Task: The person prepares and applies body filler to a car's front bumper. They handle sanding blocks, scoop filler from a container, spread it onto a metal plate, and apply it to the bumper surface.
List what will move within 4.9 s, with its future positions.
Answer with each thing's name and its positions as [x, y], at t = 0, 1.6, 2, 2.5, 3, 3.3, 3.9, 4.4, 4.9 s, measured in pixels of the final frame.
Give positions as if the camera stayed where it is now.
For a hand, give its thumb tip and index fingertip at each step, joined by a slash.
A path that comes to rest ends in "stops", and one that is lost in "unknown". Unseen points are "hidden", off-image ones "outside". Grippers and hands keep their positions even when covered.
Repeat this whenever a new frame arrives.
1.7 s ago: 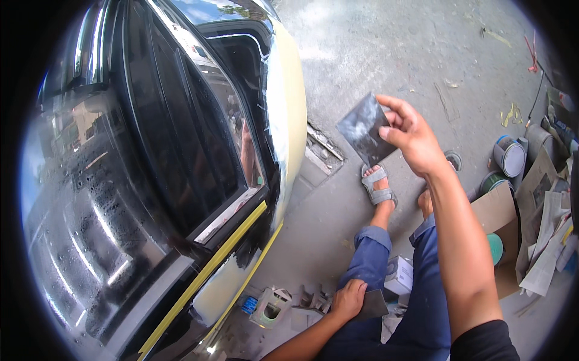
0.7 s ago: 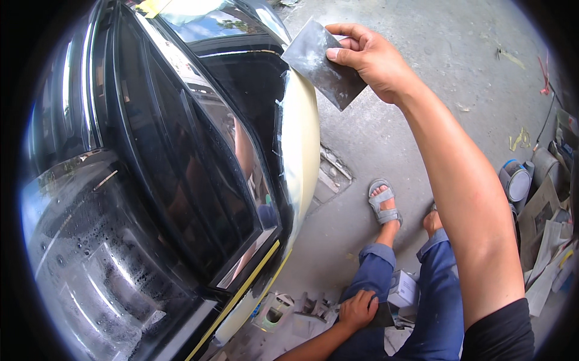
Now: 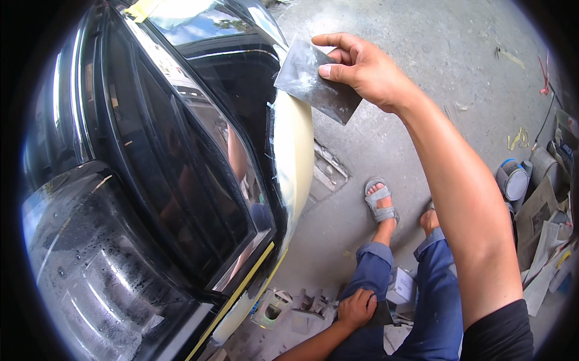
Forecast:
smudged metal filler spreader: [318, 80] [323, 94] [323, 116] [322, 127] [319, 152] [320, 159] [318, 170] [368, 228] [381, 270]
plain dark metal filler spreader: [380, 313] [379, 314] [379, 314] [379, 314] [379, 315] [378, 316] [377, 317] [362, 304] [353, 293]
left hand: [375, 297]/[372, 293] [374, 298]/[371, 295] [374, 298]/[372, 295] [374, 299]/[372, 296] [373, 300]/[372, 297] [372, 300]/[371, 297] [372, 301]/[370, 298] [359, 279]/[359, 276] [365, 267]/[360, 277]
right hand: [321, 68]/[316, 41] [328, 91]/[324, 61] [329, 115]/[322, 81] [330, 125]/[326, 92] [326, 149]/[322, 116] [327, 161]/[323, 127] [325, 177]/[323, 143] [372, 224]/[375, 199] [384, 268]/[389, 240]

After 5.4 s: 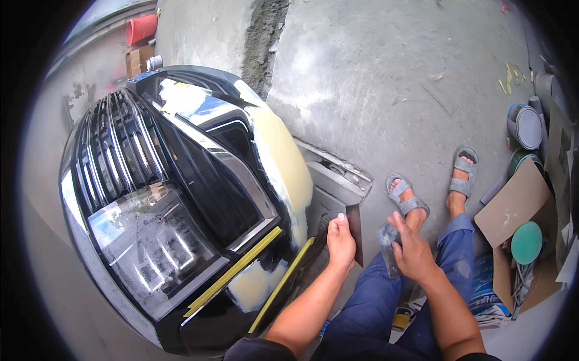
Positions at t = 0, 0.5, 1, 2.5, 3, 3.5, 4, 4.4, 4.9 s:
smudged metal filler spreader: [390, 249] [397, 252] [408, 252] [411, 252] [414, 259] [404, 180] [297, 146] [287, 140] [328, 142]
plain dark metal filler spreader: [355, 235] [390, 216] [401, 215] [406, 218] [396, 225] [384, 256] hidden hidden hidden
left hand: [340, 216]/[349, 219] [342, 206]/[339, 204] [280, 142]/[264, 115] [313, 204]/[310, 171] [358, 249]/[352, 238] [372, 249]/[374, 252] [376, 259]/[372, 248] [375, 260]/[372, 249] [375, 252]/[370, 248]
right hand: [397, 245]/[400, 211] [400, 232]/[417, 199] [411, 228]/[424, 199] [415, 229]/[425, 202] [410, 234]/[414, 204] [413, 176]/[416, 141] [305, 144]/[313, 119] [294, 137]/[300, 114] [331, 136]/[342, 113]

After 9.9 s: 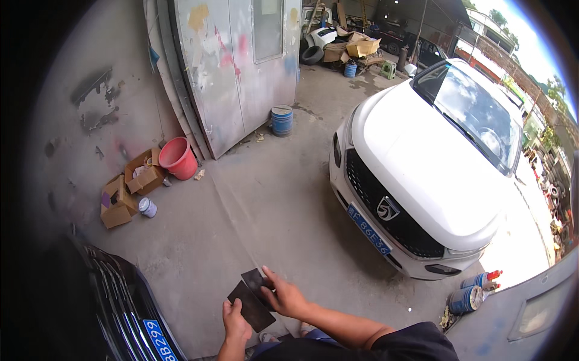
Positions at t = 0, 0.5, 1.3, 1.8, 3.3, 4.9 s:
smudged metal filler spreader: [259, 286] [223, 237] [205, 167] [201, 122] [192, 155] [190, 156]
plain dark metal filler spreader: [252, 307] [185, 228] [182, 164] [178, 150] [176, 166] [182, 167]
left hand: [238, 300]/[239, 296] [181, 225]/[179, 218] [181, 159]/[181, 154] [175, 148]/[172, 146] [187, 151]/[187, 154] [185, 152]/[184, 151]
right hand: [264, 291]/[264, 267] [233, 239]/[222, 219] [201, 160]/[205, 150] [200, 118]/[209, 110] [191, 153]/[192, 140] [190, 154]/[192, 145]

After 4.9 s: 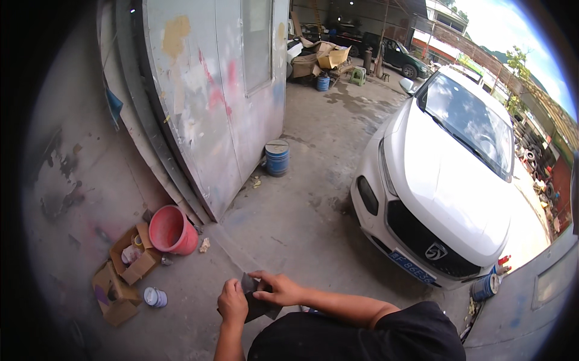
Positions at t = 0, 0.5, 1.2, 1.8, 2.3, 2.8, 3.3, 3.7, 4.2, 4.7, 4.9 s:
smudged metal filler spreader: [261, 294] [252, 284] [268, 287] [255, 318] [233, 307] [242, 293] [244, 292] [240, 317] [240, 316] [226, 290] [228, 270]
plain dark metal filler spreader: [249, 307] [250, 303] [234, 315] [225, 313] [225, 311] [212, 301] [198, 305] [190, 291] [187, 291] [210, 304] [203, 305]
left hand: [239, 283]/[236, 281] [236, 279]/[233, 276] [212, 288]/[222, 292] [208, 300]/[221, 293] [200, 294]/[215, 286] [208, 293]/[189, 287] [177, 302]/[190, 284] [179, 298]/[178, 278] [182, 296]/[176, 276] [206, 302]/[204, 284] [196, 304]/[195, 291]
right hand: [260, 292]/[251, 273] [255, 290]/[249, 269] [273, 282]/[269, 269] [257, 312]/[244, 296] [233, 300]/[222, 288] [239, 286]/[232, 274] [239, 285]/[232, 269] [234, 304]/[222, 295] [235, 306]/[223, 296] [226, 278]/[217, 270] [229, 267]/[216, 240]

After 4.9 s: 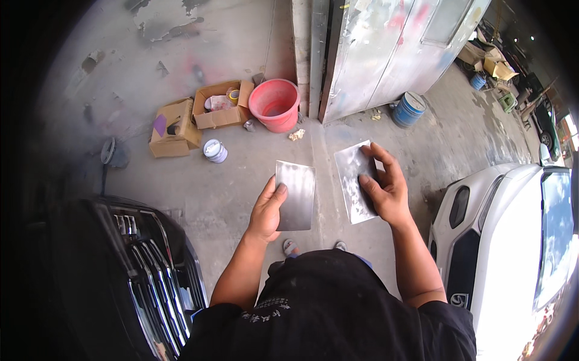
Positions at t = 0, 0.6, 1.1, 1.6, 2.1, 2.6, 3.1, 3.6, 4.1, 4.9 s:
smudged metal filler spreader: [358, 182] [353, 198] [349, 209] [360, 180] [313, 190] [322, 190] [335, 174] [327, 145] [255, 158] [210, 150]
plain dark metal filler spreader: [295, 196] [292, 199] [306, 211] [299, 207] [287, 209] [264, 214] [300, 177] [293, 182] [240, 186] [205, 172]
left hand: [289, 190]/[296, 175] [289, 190]/[284, 179] [302, 199]/[303, 183] [296, 202]/[295, 193] [284, 202]/[281, 205] [265, 179]/[266, 192] [319, 152]/[319, 157] [294, 156]/[293, 163] [239, 158]/[242, 163] [199, 151]/[203, 152]
right hand: [362, 180]/[369, 146] [344, 220]/[329, 202] [348, 202]/[354, 176] [365, 171]/[379, 148] [317, 180]/[333, 147] [326, 190]/[340, 157] [337, 170]/[333, 144] [328, 141]/[319, 121] [255, 152]/[242, 138] [204, 129]/[203, 123]

